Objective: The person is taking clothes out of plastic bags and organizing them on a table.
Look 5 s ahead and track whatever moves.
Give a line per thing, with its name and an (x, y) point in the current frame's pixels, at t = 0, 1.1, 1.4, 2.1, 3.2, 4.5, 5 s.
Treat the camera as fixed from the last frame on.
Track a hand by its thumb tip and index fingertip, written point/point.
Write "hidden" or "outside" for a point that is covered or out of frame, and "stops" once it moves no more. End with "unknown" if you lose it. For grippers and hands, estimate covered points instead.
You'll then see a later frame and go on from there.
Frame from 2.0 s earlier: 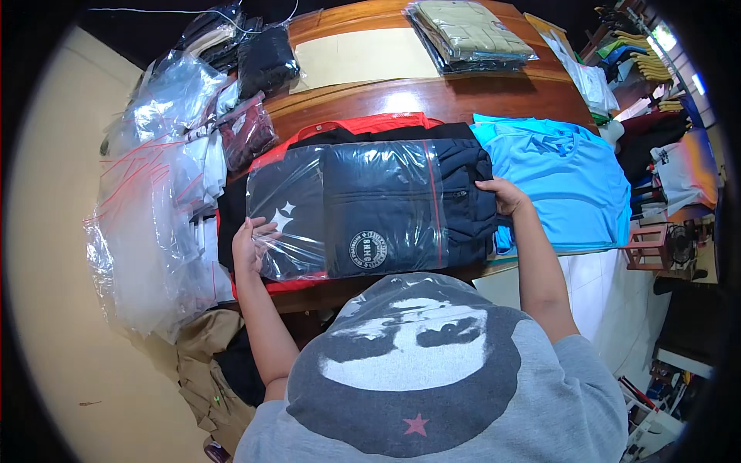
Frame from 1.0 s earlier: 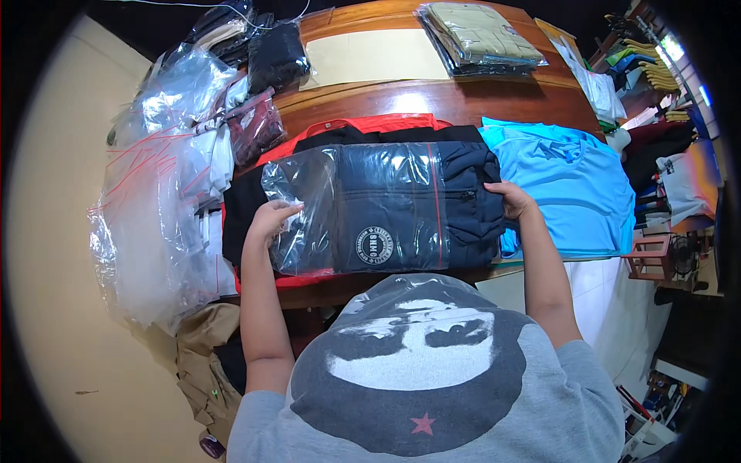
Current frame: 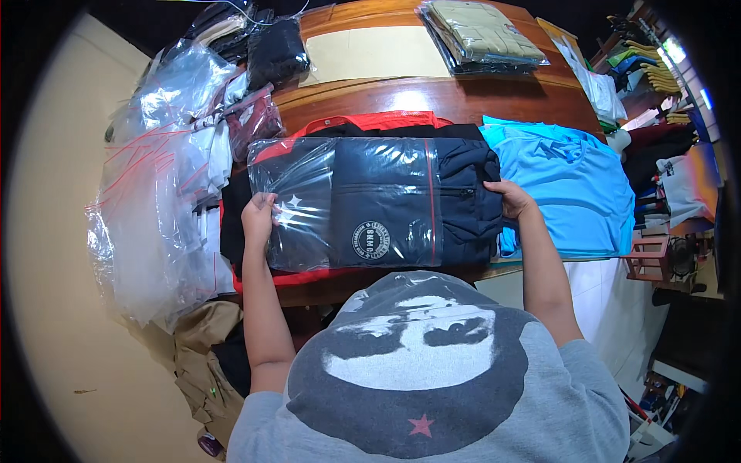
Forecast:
clear plastic zip bag: (345, 203) (329, 204) (324, 203) (317, 203) (303, 203) (274, 202) (249, 203)
left hand: (271, 194)/(277, 197) (255, 196)/(259, 199) (250, 197)/(256, 199) (243, 197)/(246, 201) (225, 208)/(224, 200) (195, 204)/(196, 205) (166, 224)/(166, 220)

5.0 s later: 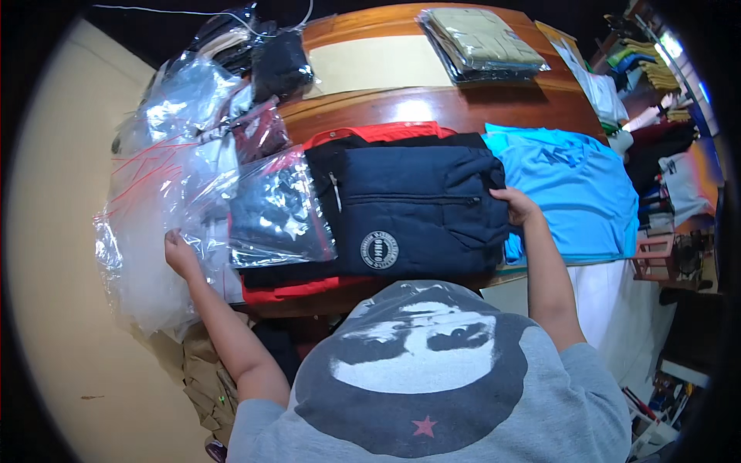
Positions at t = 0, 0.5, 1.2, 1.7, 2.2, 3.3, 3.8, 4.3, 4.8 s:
navy padded vest with round logo: (423, 208) (432, 204) (437, 204) (417, 202) (349, 161) (355, 208) (365, 213) (372, 196) (372, 197)
clear plastic zip bag: (257, 214) (197, 196) (155, 240) stops
left hand: (175, 234)/(175, 230) (110, 198)/(115, 193) (116, 298)/(120, 332) (441, 293)/(444, 223) (379, 256)/(324, 202) (252, 265)/(247, 256) (252, 260)/(255, 263) (340, 168)/(330, 144) (349, 167)/(338, 145)
right hand: (489, 192)/(479, 191) (499, 191)/(488, 194) (504, 192)/(492, 197) (493, 148)/(477, 156) (349, 201)/(374, 116) (515, 193)/(516, 178) (534, 189)/(529, 182) (414, 160)/(407, 133) (402, 153)/(408, 129)

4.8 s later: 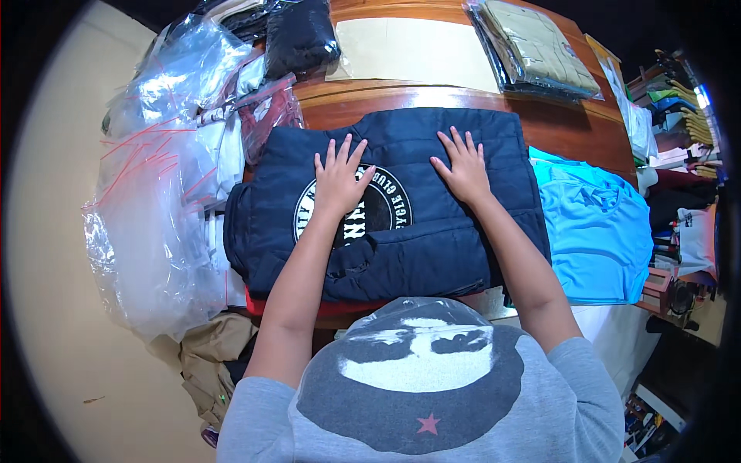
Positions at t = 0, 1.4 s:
navy padded vest with round logo: (394, 203) (406, 238)
left hand: (372, 169)/(362, 141) (360, 305)/(367, 296)
right hand: (433, 160)/(443, 132) (414, 327)/(410, 299)

